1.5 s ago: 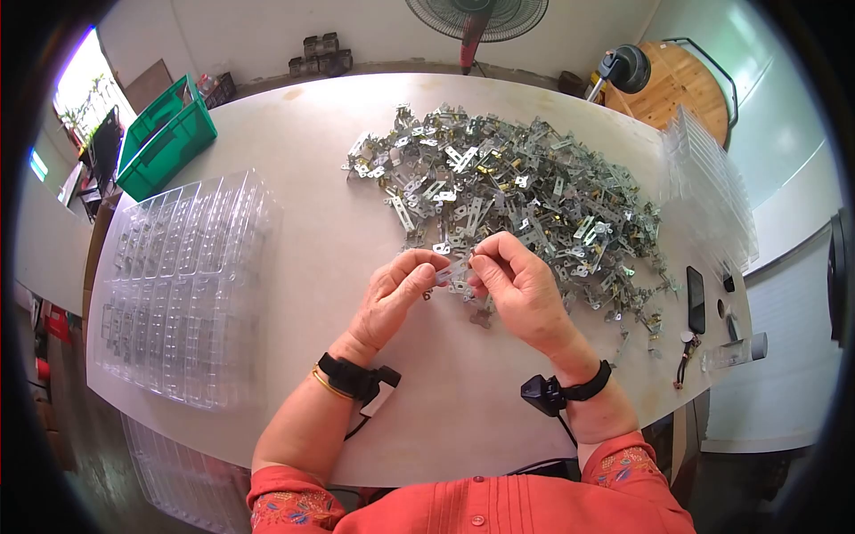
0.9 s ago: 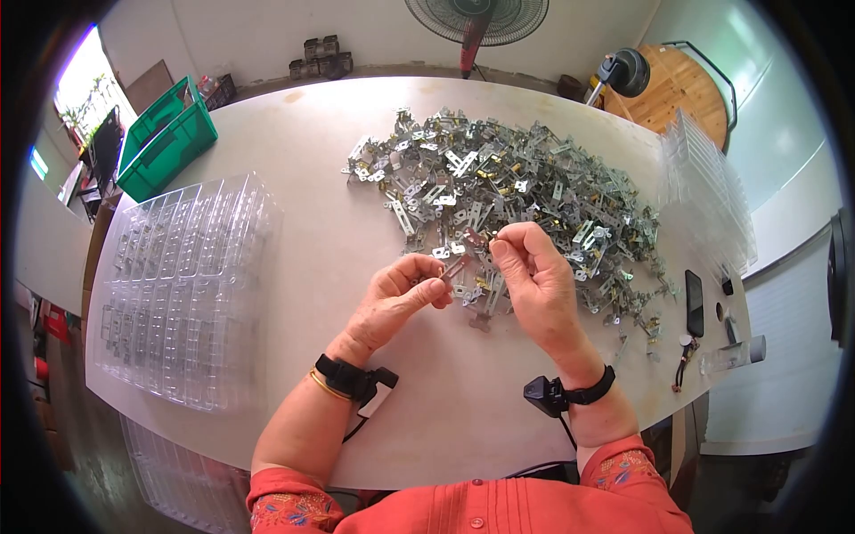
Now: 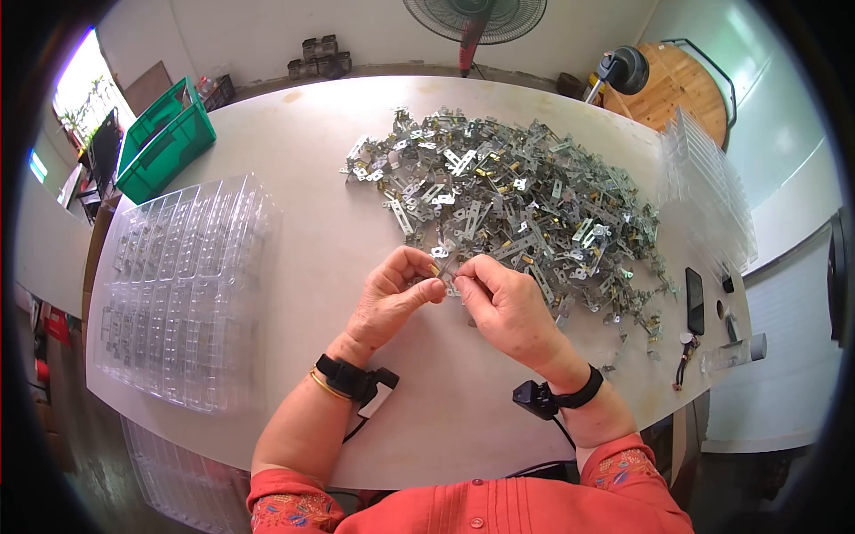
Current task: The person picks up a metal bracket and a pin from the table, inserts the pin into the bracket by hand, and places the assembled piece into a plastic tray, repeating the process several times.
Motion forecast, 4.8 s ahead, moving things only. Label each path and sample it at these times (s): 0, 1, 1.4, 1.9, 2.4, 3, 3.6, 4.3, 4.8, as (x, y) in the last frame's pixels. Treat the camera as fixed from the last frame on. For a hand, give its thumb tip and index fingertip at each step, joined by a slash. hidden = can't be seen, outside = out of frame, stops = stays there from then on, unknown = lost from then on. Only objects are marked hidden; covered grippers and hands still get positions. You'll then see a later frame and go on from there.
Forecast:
thin metal pin: (453, 275) (635, 328) (622, 332) (650, 309) (658, 316) (656, 321) (540, 206) (474, 259) (519, 267)
slotted metal bracket: (442, 271) (439, 256) (439, 257) (439, 256) (439, 257) (441, 258) (443, 261) (461, 296) (497, 294)
left hand: (438, 284)/(435, 265) (436, 276)/(430, 260) (435, 277)/(431, 262) (435, 279)/(430, 264) (435, 278)/(431, 263) (435, 279)/(432, 264) (432, 281)/(441, 270) (443, 299)/(453, 291) (488, 319)/(484, 295)
right hand: (465, 281)/(466, 280) (655, 340)/(646, 358) (613, 348)/(604, 376) (653, 327)/(635, 349) (661, 335)/(651, 367) (649, 339)/(650, 372) (560, 229)/(532, 231) (484, 259)/(482, 261) (525, 270)/(523, 276)

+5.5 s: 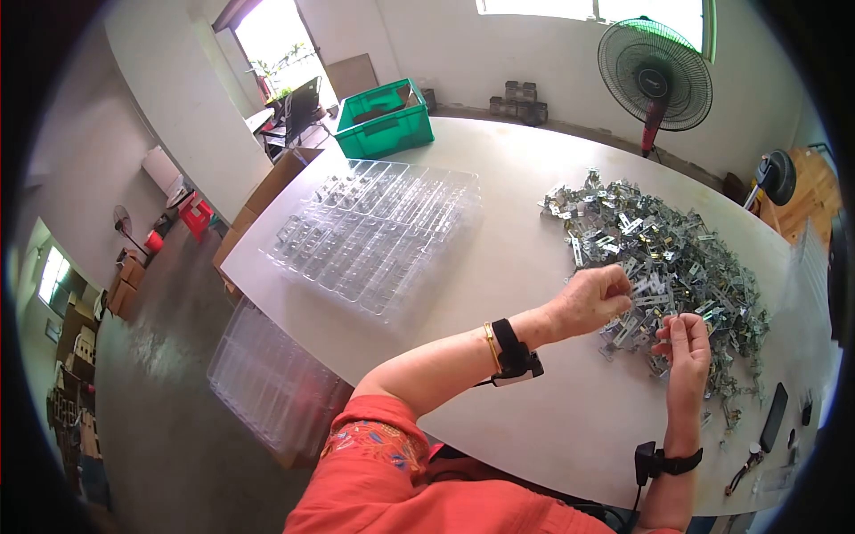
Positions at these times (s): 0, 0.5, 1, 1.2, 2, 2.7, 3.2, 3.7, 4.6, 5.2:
thin metal pin: (675, 314) (586, 387) (583, 386) (584, 385) (586, 380) (588, 380) (589, 380) (587, 385) stops
slotted metal bracket: (639, 290) (605, 232) (513, 160) (416, 184) (317, 238) (323, 244) (334, 244) hidden hidden hidden
left hand: (627, 303)/(623, 296) (608, 230)/(602, 225) (513, 166)/(508, 163) (425, 165)/(419, 164) (322, 232)/(315, 232) (327, 235)/(320, 234) (337, 243)/(329, 242) (346, 237)/(336, 238) (638, 274)/(641, 273) (570, 248)/(565, 249)
right hand: (680, 319)/(672, 321) (592, 388)/(588, 393) (590, 390)/(586, 393) (590, 389)/(586, 392) (593, 385)/(588, 391) stops

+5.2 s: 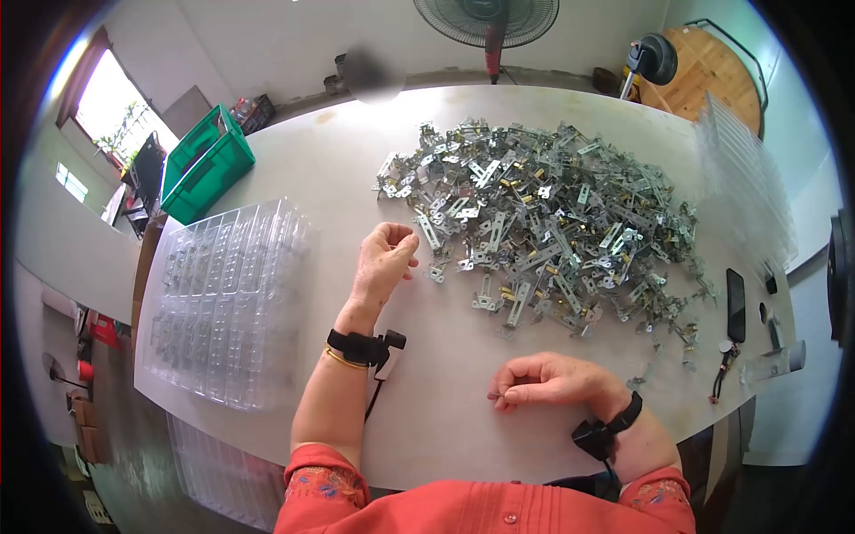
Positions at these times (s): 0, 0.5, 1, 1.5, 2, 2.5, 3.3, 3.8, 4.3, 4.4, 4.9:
thin metal pin: (494, 395) (494, 395) (493, 395) (492, 394) (475, 390) (428, 312) (458, 273) (462, 270) (479, 256) (479, 249) (471, 264)
slotted metal bracket: (427, 230) (430, 230) (430, 246) (426, 250) (418, 256) (419, 260) (427, 264) (432, 288) (433, 274) (435, 285) (434, 303)
slotted metal bracket: (438, 267) (438, 267) (432, 267) (432, 273) (424, 272) (427, 282) (450, 267) (453, 269) (464, 260) (462, 256) (458, 273)
left hand: (416, 235)/(413, 235) (429, 229)/(426, 244) (429, 237)/(423, 246) (424, 245)/(424, 250) (412, 242)/(415, 250) (409, 240)/(411, 247) (422, 253)/(422, 259) (430, 268)/(433, 269) (431, 270)/(428, 274) (434, 279)/(431, 282) (442, 293)/(441, 297)
right hand: (508, 396)/(498, 397) (508, 395)/(501, 399) (507, 396)/(499, 400) (507, 395)/(501, 400) (487, 385)/(482, 390) (438, 304)/(434, 301) (462, 282)/(461, 276) (468, 274)/(469, 275) (486, 265)/(486, 262) (485, 262)/(485, 258) (476, 271)/(477, 270)

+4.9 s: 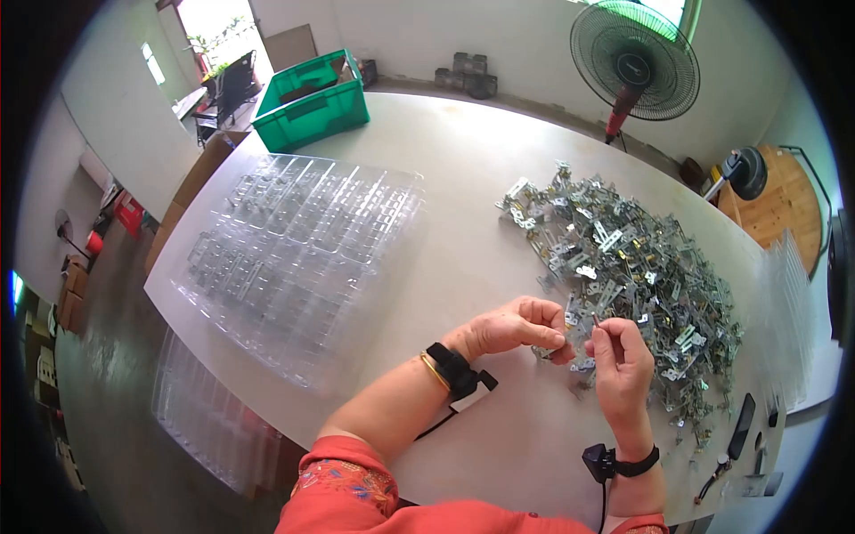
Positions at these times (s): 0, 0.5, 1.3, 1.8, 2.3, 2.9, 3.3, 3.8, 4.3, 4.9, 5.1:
slotted metal bracket: (550, 347) (549, 347) (528, 326) (528, 328) (527, 329) hidden hidden hidden (525, 329) (527, 332) (528, 339)
left hand: (561, 340)/(555, 342) (568, 336)/(572, 319) (560, 297)/(562, 309) (563, 302)/(559, 312) (563, 304)/(557, 313) (568, 315)/(559, 322) (573, 327)/(564, 332) (576, 338)/(568, 343) (557, 299)/(555, 311) (562, 306)/(557, 314) (566, 314)/(560, 322)

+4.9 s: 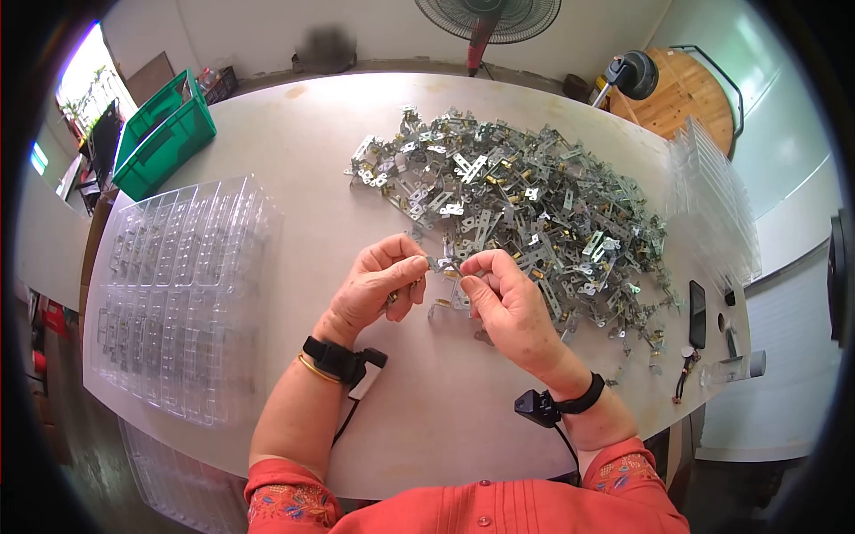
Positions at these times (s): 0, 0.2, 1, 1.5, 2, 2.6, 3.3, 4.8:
thin metal pin: (460, 275) (457, 277) (467, 275) (450, 295) (484, 249) (457, 278) stops
slotted metal bracket: (393, 298) (397, 304) (405, 326) (395, 317) (439, 248) (422, 260) (444, 269) (438, 266)
slotted metal bracket: (445, 266) (446, 269) (459, 290) (423, 291) (419, 296) (415, 303) (412, 304) (406, 304)
left hand: (421, 258)/(421, 267) (429, 265)/(428, 275) (450, 295)/(443, 304) (427, 260)/(440, 283) (409, 249)/(437, 230) (407, 242)/(421, 253) (426, 257)/(429, 272) (417, 252)/(422, 270)
right hand: (466, 280)/(467, 275) (466, 280)/(463, 273) (469, 282)/(468, 291) (462, 303)/(463, 298) (495, 253)/(488, 255) (467, 281)/(465, 286) stops

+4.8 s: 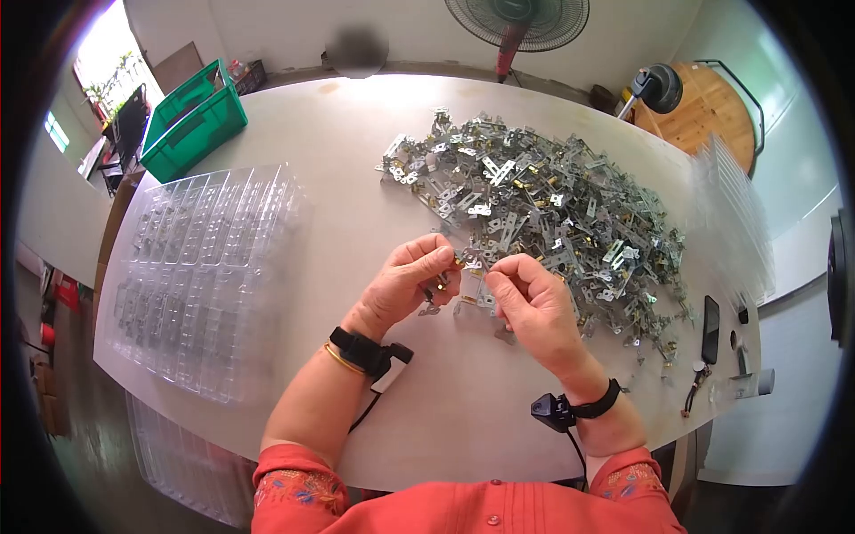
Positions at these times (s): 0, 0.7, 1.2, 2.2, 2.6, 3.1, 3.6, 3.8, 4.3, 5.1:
thin metal pin: (485, 272) (488, 277) (489, 272) (513, 253) (525, 242) (499, 265) (489, 276) (490, 275) (520, 242) (511, 252)
slotted metal bracket: (466, 262) (471, 267) (479, 275) (486, 268) (497, 255) (482, 258) (482, 268) (480, 266) (486, 287) (492, 265)
slotted metal bracket: (433, 296) (434, 301) (443, 311) hidden hidden (443, 268) (445, 270) (443, 269) hidden hidden
left hand: (446, 247)/(450, 265) (452, 258)/(450, 274) (475, 285)/(464, 292) (466, 258)/(473, 272) (472, 272)/(476, 268) (473, 269)/(471, 255) (475, 277)/(472, 263) (473, 272)/(471, 261) (469, 275)/(479, 275) (480, 283)/(480, 269)
right hand: (493, 276)/(490, 281) (497, 279)/(498, 284) (497, 274)/(490, 279) (519, 258)/(514, 263) (530, 250)/(531, 249) (509, 270)/(509, 274) (499, 281)/(499, 287) (502, 279)/(500, 285) (525, 253)/(520, 252) (517, 255)/(514, 256)

